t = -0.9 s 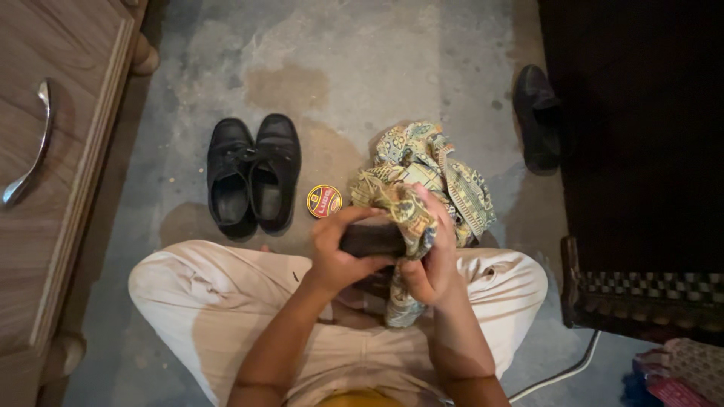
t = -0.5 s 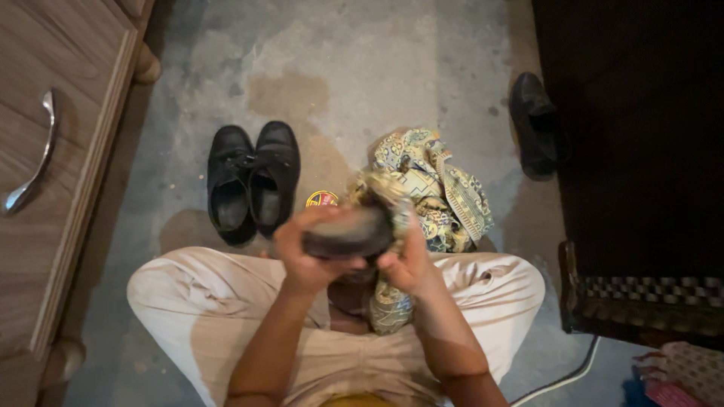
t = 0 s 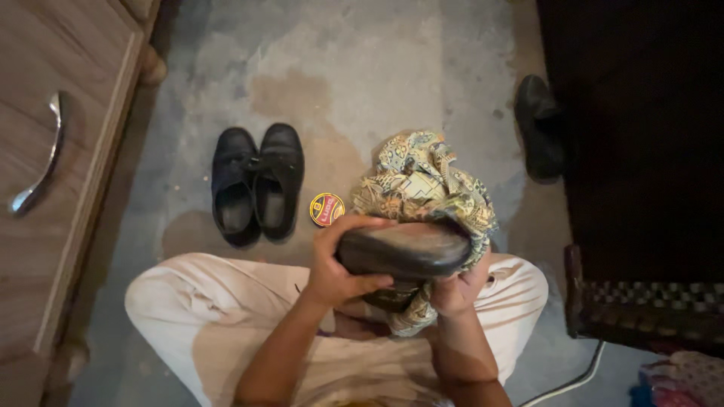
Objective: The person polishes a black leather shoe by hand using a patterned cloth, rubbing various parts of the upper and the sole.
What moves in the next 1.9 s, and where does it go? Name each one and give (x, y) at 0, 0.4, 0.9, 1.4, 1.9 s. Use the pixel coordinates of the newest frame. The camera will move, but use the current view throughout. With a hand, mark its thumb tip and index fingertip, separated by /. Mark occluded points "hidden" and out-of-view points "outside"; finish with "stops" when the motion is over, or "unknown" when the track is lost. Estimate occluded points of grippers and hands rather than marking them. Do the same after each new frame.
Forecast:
black leather shoe with buckle: (402, 256) (342, 223) (348, 230) (373, 242) (397, 243)
patterned cloth: (424, 198) (418, 210) (410, 215) (424, 210) (441, 195)
left hand: (388, 281)/(375, 217) (335, 239)/(305, 208) (340, 237)/(301, 191) (377, 244)/(354, 201) (405, 249)/(383, 206)
right hand: (444, 271)/(455, 214) (414, 268)/(398, 205) (404, 269)/(408, 211) (423, 252)/(448, 195) (440, 239)/(474, 190)

